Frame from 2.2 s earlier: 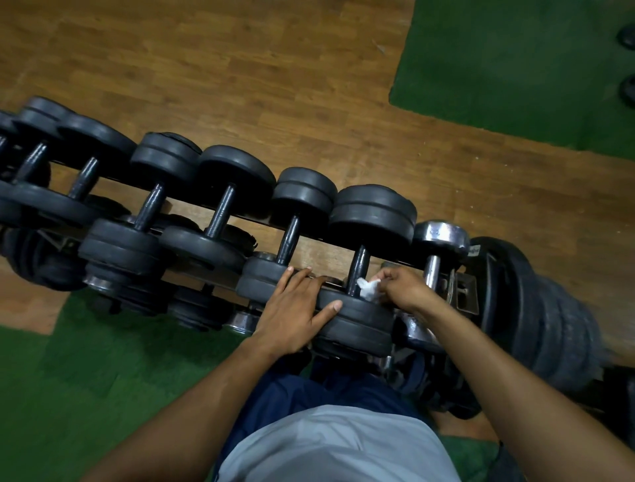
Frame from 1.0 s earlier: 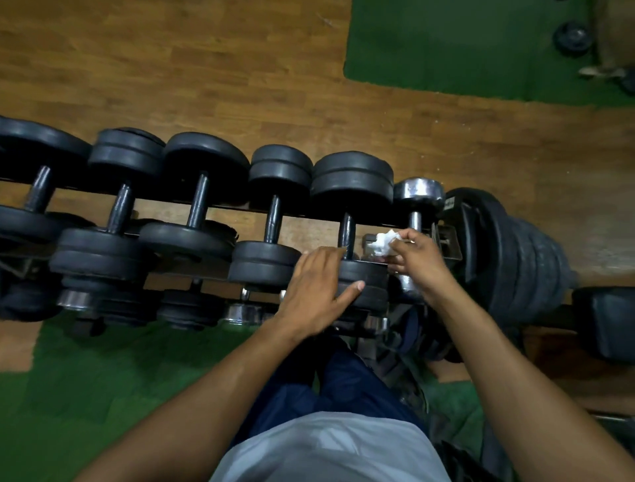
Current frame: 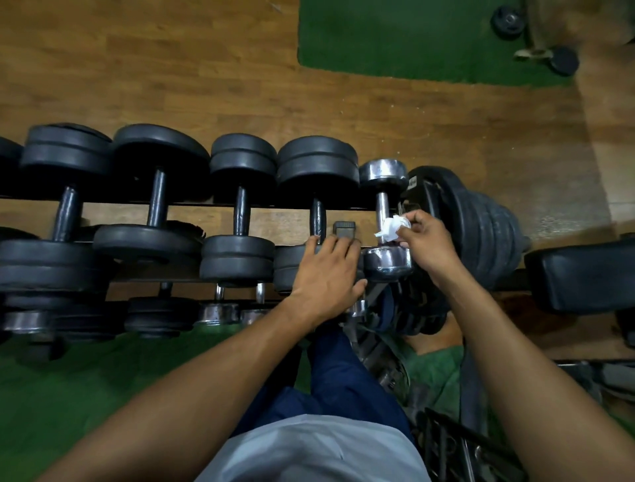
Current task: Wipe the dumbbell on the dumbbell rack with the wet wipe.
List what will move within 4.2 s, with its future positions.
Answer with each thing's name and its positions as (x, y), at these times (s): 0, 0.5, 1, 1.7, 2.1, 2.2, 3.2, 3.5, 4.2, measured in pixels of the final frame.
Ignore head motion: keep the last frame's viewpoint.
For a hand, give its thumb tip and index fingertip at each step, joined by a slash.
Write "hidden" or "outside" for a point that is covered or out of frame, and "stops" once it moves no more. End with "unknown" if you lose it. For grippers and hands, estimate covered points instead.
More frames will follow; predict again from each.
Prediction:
white wet wipe: (392, 229) (385, 241) (382, 231) (382, 215) (384, 212) (385, 206) (390, 223) (393, 228) (395, 218)
left hand: (365, 277)/(352, 241) (388, 264)/(366, 241) (393, 267)/(362, 247) (394, 258)/(362, 246) stops
right hand: (398, 228)/(396, 225) (393, 240)/(383, 241) (391, 229)/(382, 232) (388, 227)/(379, 224) (390, 218)/(379, 208) (391, 212)/(381, 199) (385, 225)/(404, 231) (388, 232)/(394, 235) (395, 223)/(398, 223)

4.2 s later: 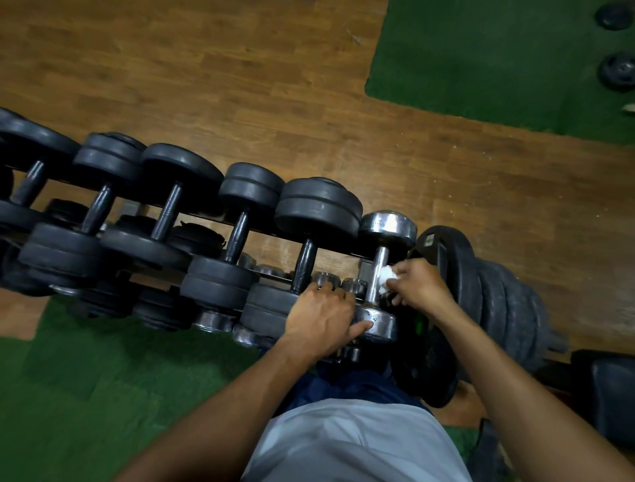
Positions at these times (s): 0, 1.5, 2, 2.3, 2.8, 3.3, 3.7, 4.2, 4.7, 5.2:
white wet wipe: (387, 277) (357, 291) (384, 278) (382, 293) (383, 277) (387, 269) (386, 247) (362, 266) (363, 299) (384, 304)
right hand: (386, 283)/(389, 284) (360, 289)/(364, 283) (392, 278)/(399, 290) (381, 302)/(383, 309) (382, 281)/(378, 275) (382, 277)/(382, 270) (388, 253)/(388, 239) (362, 269)/(368, 266) (369, 300)/(362, 299) (390, 306)/(403, 315)

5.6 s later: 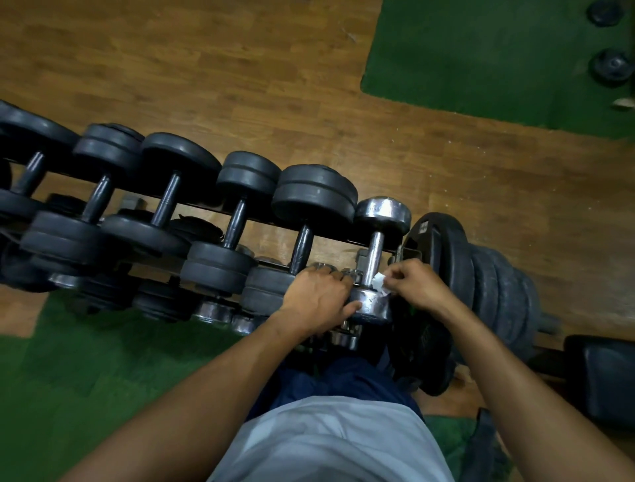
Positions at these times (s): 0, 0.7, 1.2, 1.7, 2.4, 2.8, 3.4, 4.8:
white wet wipe: (379, 281) (202, 294) outside outside outside outside outside (37, 242)
left hand: (360, 299)/(343, 280) (173, 331)/(161, 295) outside outside outside outside outside (21, 249)/(29, 252)
right hand: (384, 283)/(388, 291) (204, 296)/(199, 286) outside outside outside outside outside (40, 251)/(37, 252)

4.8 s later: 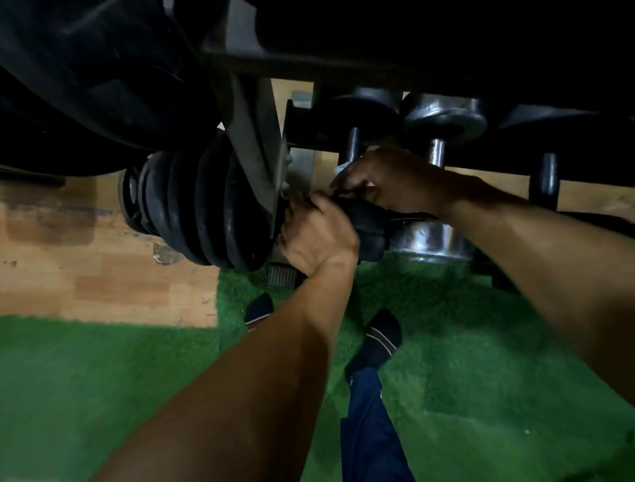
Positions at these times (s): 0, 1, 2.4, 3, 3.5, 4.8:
white wet wipe: (343, 171) (344, 146) (357, 168) (357, 155) (361, 180) hidden
left hand: (305, 194)/(296, 198) (317, 189)/(311, 195) (322, 190)/(322, 194) (322, 188)/(322, 196) (324, 187)/(324, 195) (306, 196)/(306, 205)
right hand: (358, 190)/(341, 195) (345, 157)/(327, 142) (351, 183)/(371, 193) (358, 176)/(347, 159) (368, 189)/(359, 197) (329, 174)/(334, 176)

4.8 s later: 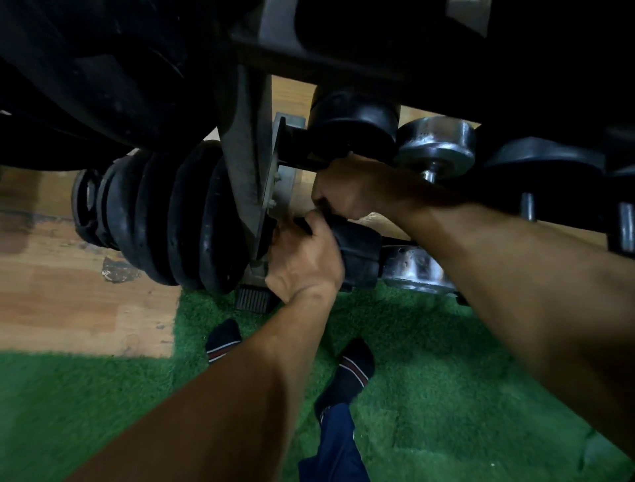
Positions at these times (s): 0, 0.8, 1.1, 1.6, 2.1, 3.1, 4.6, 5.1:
white wet wipe: hidden (361, 209) (342, 191) (359, 174) (351, 197) (427, 222) (434, 193) (429, 229)
left hand: (301, 215)/(297, 224) (301, 210)/(298, 220) (300, 210)/(299, 220) (300, 209)/(297, 220) (300, 209)/(296, 219) (407, 287)/(385, 248) (417, 282)/(391, 242) (419, 280)/(396, 237)
right hand: (324, 194)/(328, 196) (375, 220)/(362, 210) (358, 207)/(335, 192) (359, 190)/(349, 178) (345, 204)/(339, 195) (432, 223)/(427, 220) (434, 191)/(439, 196) (425, 243)/(446, 237)

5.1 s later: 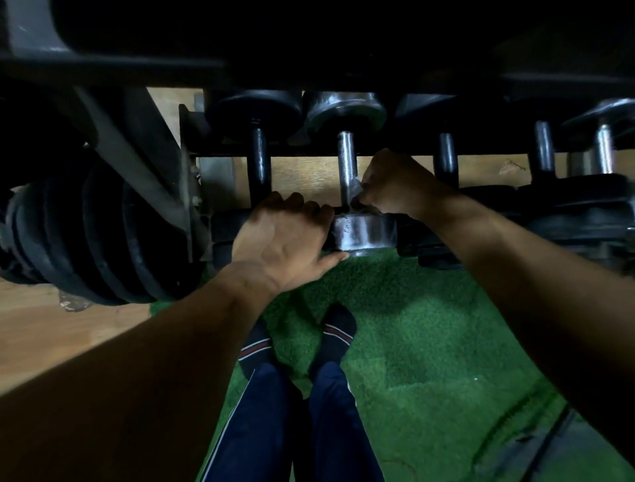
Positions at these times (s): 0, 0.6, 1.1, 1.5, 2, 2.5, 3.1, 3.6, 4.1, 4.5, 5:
white wet wipe: (356, 192) (347, 190) (353, 173) (358, 191) (343, 175) (330, 159) (358, 162) (358, 170) (355, 192) (354, 195) (351, 198)
left hand: (347, 248)/(320, 210) (346, 249)/(318, 212) (349, 254)/(320, 213) (350, 255)/(315, 217) (348, 255)/(319, 211) (349, 256)/(314, 220) (350, 255)/(320, 217) (350, 253)/(318, 216) (350, 251)/(322, 207) (349, 250)/(325, 199) (350, 254)/(309, 227)
right hand: (356, 207)/(373, 197) (341, 195)/(351, 182) (342, 185)/(351, 176) (351, 198)/(366, 196) (348, 190)/(332, 197) (352, 152)/(352, 155) (366, 171)/(362, 175) (364, 188)/(356, 193) (359, 202)/(367, 191) (340, 192)/(338, 176) (360, 199)/(345, 200)

